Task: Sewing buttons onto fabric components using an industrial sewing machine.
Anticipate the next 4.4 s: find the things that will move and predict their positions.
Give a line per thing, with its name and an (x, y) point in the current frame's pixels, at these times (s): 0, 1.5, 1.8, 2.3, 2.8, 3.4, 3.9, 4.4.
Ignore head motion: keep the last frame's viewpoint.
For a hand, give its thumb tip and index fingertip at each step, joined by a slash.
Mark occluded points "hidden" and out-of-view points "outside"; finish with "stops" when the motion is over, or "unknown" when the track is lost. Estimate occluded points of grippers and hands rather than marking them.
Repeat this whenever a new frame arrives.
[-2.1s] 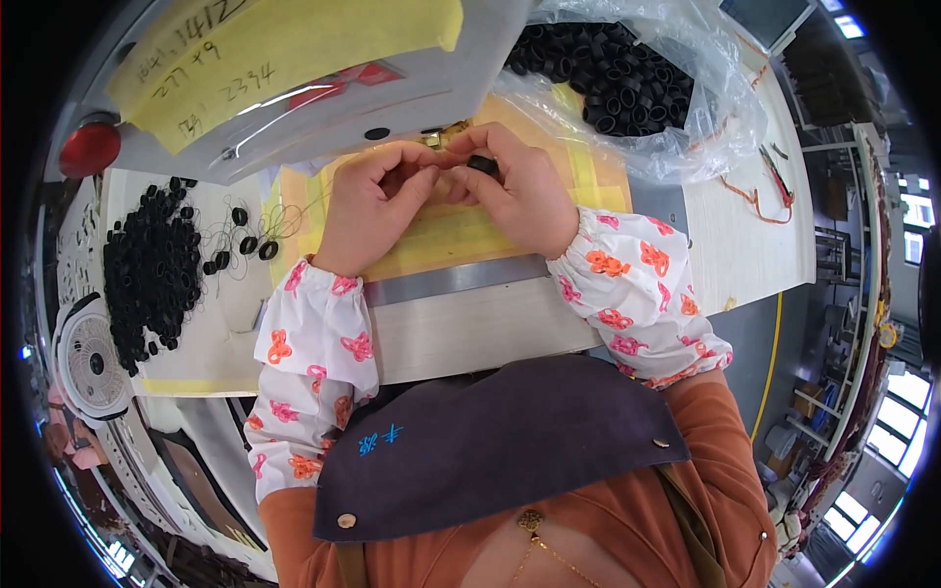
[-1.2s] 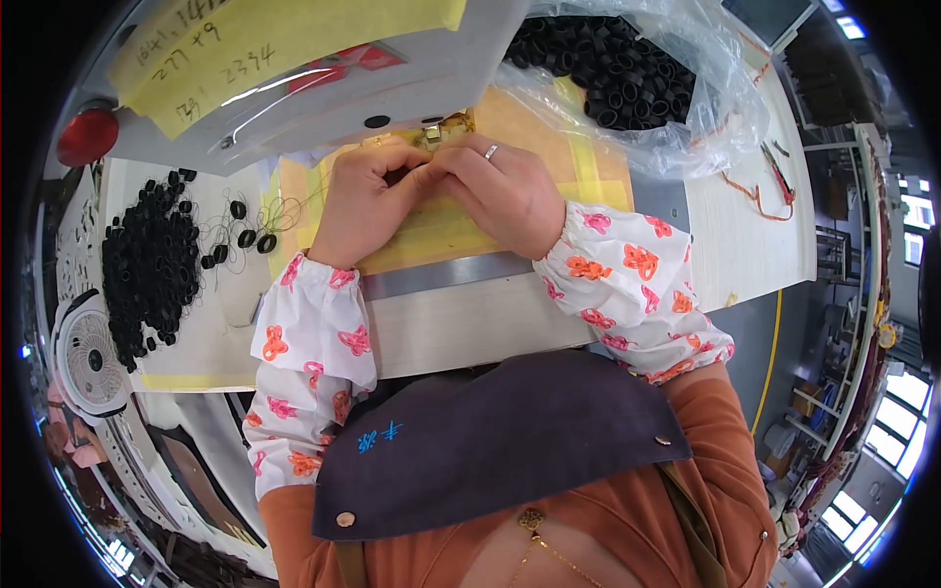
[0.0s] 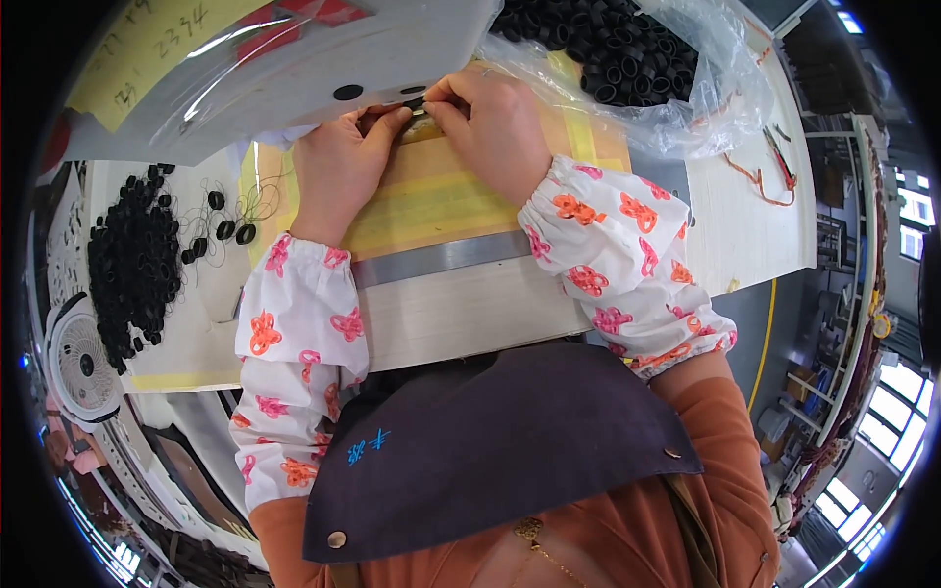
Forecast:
black elastic loop: (415, 106) (414, 104) (442, 145) (451, 170) (414, 124) (416, 107) stops
left hand: (402, 111)/(391, 112) (397, 138)/(388, 129) (413, 203)/(423, 189) (412, 144)/(412, 132) (404, 139)/(399, 121) (403, 111)/(388, 124) (403, 112)/(389, 120) (405, 111)/(392, 114)
right hand: (436, 102)/(439, 96) (430, 111)/(447, 102) (430, 156)/(434, 146) (460, 181)/(453, 177) (428, 127)/(437, 112) (439, 108)/(444, 102) stops

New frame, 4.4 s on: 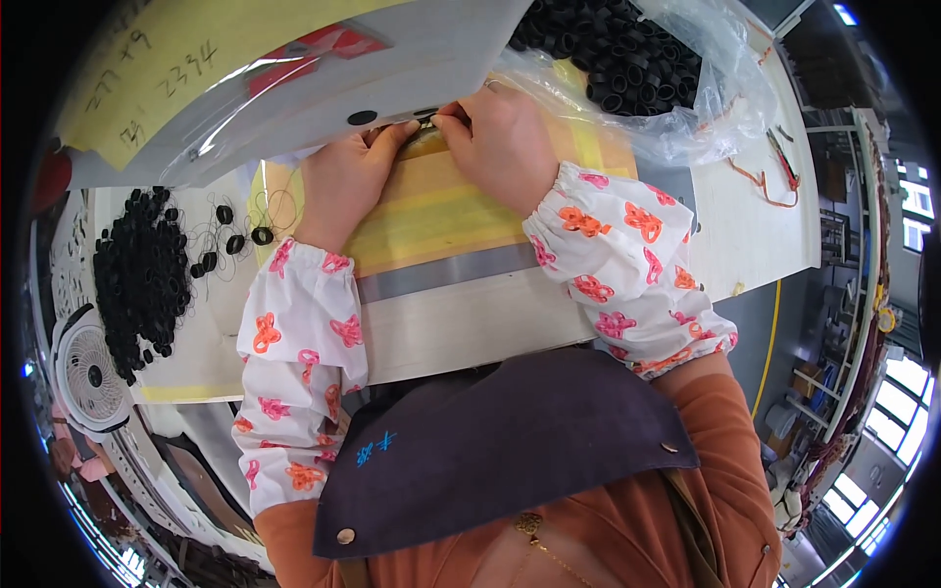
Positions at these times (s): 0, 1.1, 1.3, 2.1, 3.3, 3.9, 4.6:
black elastic loop: (423, 119) (419, 113) (419, 128) (306, 186) stops
black elastic loop: hidden hidden hidden (519, 51) (443, 154) (429, 152) hidden
left hand: (410, 123)/(397, 126) (404, 116)/(392, 119) (413, 154)/(397, 164) (400, 140)/(383, 114) (402, 166)/(415, 156) (425, 158)/(421, 148) (441, 172)/(427, 164)
right hand: (442, 118)/(453, 112) (441, 108)/(451, 100) (444, 126)/(454, 115) (519, 59)/(514, 34) (454, 146)/(449, 123) (444, 164)/(444, 146) (441, 175)/(434, 161)

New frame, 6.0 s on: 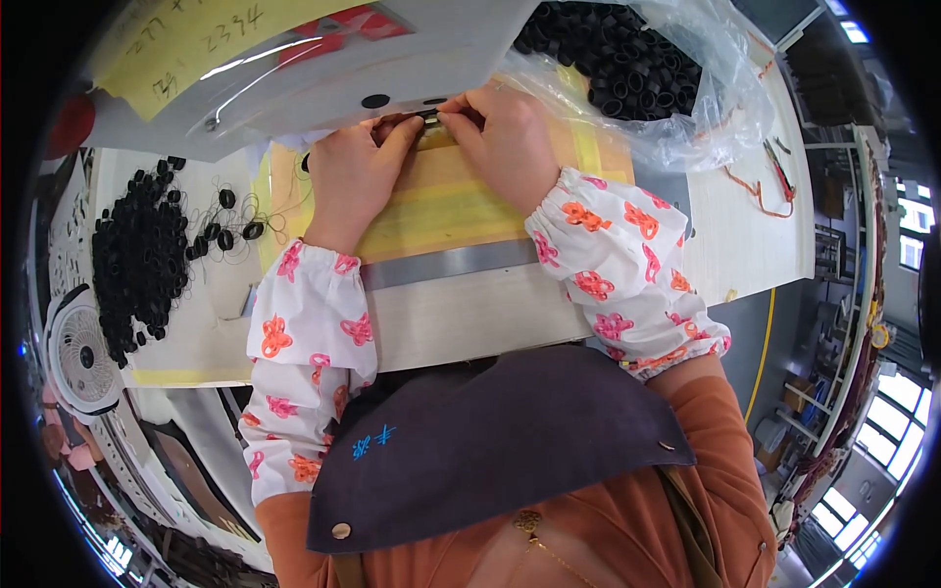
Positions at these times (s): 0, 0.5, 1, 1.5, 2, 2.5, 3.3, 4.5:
black elastic loop: (429, 116) (428, 115) (423, 115) (432, 119) (469, 182) (449, 153) (433, 113) (426, 116)
left hand: (415, 122)/(404, 123) (411, 121)/(401, 122) (409, 121)/(396, 123) (401, 130)/(388, 122) (402, 155)/(410, 142) (423, 158)/(424, 142) (415, 119)/(400, 126) (412, 121)/(397, 125)
right hand: (449, 116)/(454, 114) (450, 112)/(459, 104) (445, 110)/(454, 104) (440, 111)/(460, 103) (444, 179)/(447, 170) (446, 152)/(455, 141) (446, 114)/(452, 107) (444, 115)/(451, 109)

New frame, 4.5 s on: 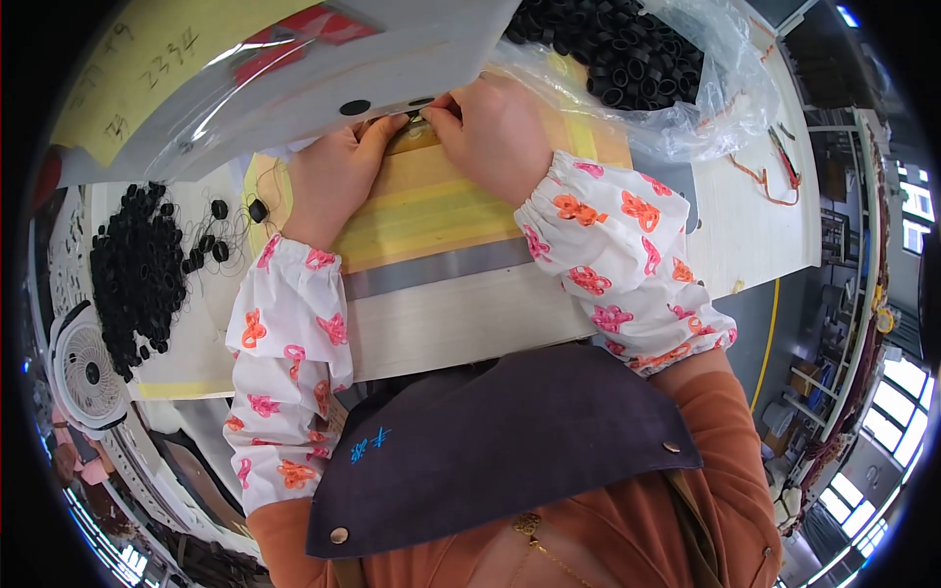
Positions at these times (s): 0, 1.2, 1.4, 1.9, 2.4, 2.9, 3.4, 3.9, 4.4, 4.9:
black elastic loop: (257, 212) (210, 208) (242, 249) stops
black elastic loop: (415, 113) (291, 188) (293, 181) (299, 160) stops
black elastic loop: hidden hidden hidden (471, 110) (447, 137) (436, 145) (430, 148) (425, 137) (421, 128) (417, 119)
left hand: (403, 117)/(388, 121) (256, 195)/(260, 196) (335, 161)/(329, 132) (393, 125)/(381, 125) (406, 146)/(404, 143) (424, 154)/(417, 146) (421, 161)/(414, 154) (423, 154)/(412, 149) (429, 169)/(423, 157) (414, 127)/(401, 126)
right hand: (436, 109)/(443, 103) (567, 14)/outside (568, 11)/outside (473, 107)/(474, 101) (451, 138)/(446, 116) (446, 156)/(440, 136) (447, 153)/(419, 140) (443, 157)/(413, 131) (445, 174)/(440, 158) (437, 128)/(444, 115)

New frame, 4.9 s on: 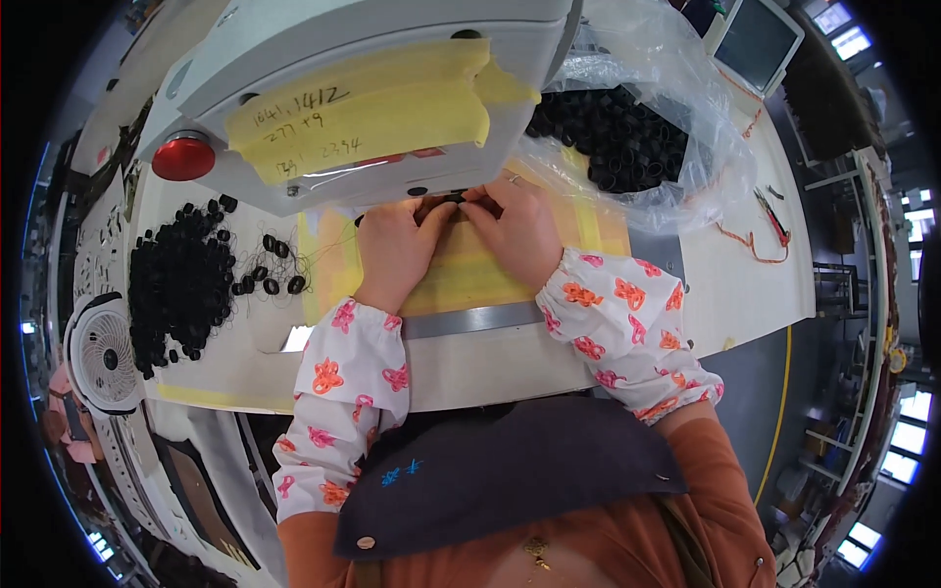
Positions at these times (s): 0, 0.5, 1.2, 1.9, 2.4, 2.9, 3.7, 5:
black elastic loop: (453, 198) (458, 194) (459, 196) (457, 199) (464, 195) (489, 241) (461, 220) (460, 196)
left hand: (450, 206)/(439, 203) (445, 198)/(436, 195) (444, 195)/(434, 192) (440, 198)/(432, 196) (432, 195)/(416, 201) (445, 250)/(449, 238) (445, 227)/(444, 209) (442, 199)/(436, 191)
right hand: (469, 208)/(476, 197) (475, 194)/(479, 190) (475, 191)/(481, 187) (471, 193)/(486, 187) (470, 189)/(483, 184) (465, 233)/(469, 224) (465, 212)/(474, 204) (473, 192)/(484, 191)

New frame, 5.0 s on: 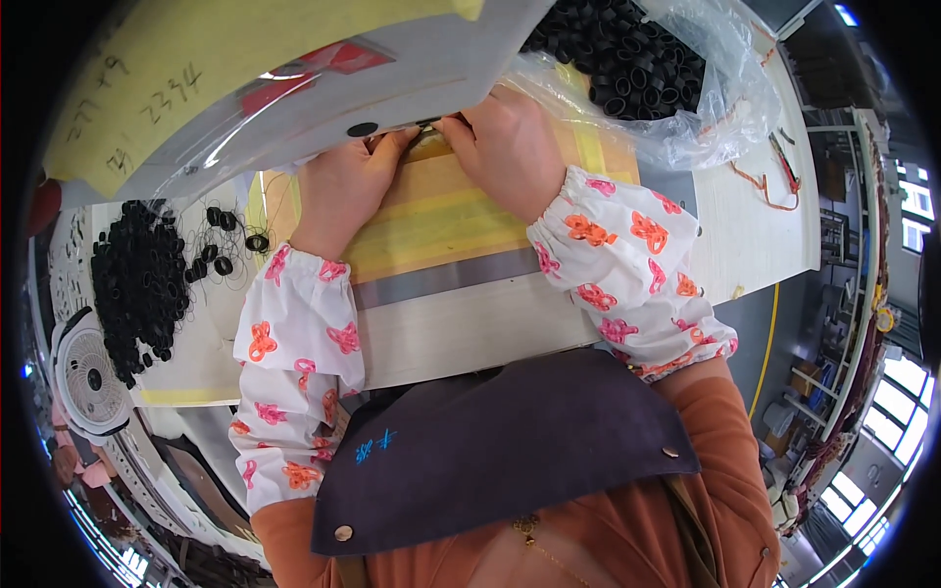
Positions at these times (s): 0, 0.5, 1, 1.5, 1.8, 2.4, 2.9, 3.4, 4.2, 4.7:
black elastic loop: (426, 128) (420, 129) (436, 128) (291, 204) stops
black elastic loop: hidden hidden hidden hidden hidden (453, 127) (464, 137) (446, 135) (419, 133) (425, 121)
left hand: (408, 133)/(401, 125) (401, 131)/(388, 141) (406, 126)/(394, 132) (259, 191)/(258, 200) (388, 151)/(378, 125) (392, 128)/(386, 128) (400, 152)/(404, 150) (431, 174)/(414, 167) (410, 143)/(404, 135) (420, 135)/(402, 133)
right hand: (445, 122)/(458, 119) (436, 126)/(452, 117) (438, 124)/(451, 114) (627, 59)/(632, 48) (567, 45)/(575, 35) (456, 122)/(457, 116) (452, 150)/(447, 129) (438, 179)/(408, 152) (434, 140)/(437, 128) (446, 123)/(449, 111)

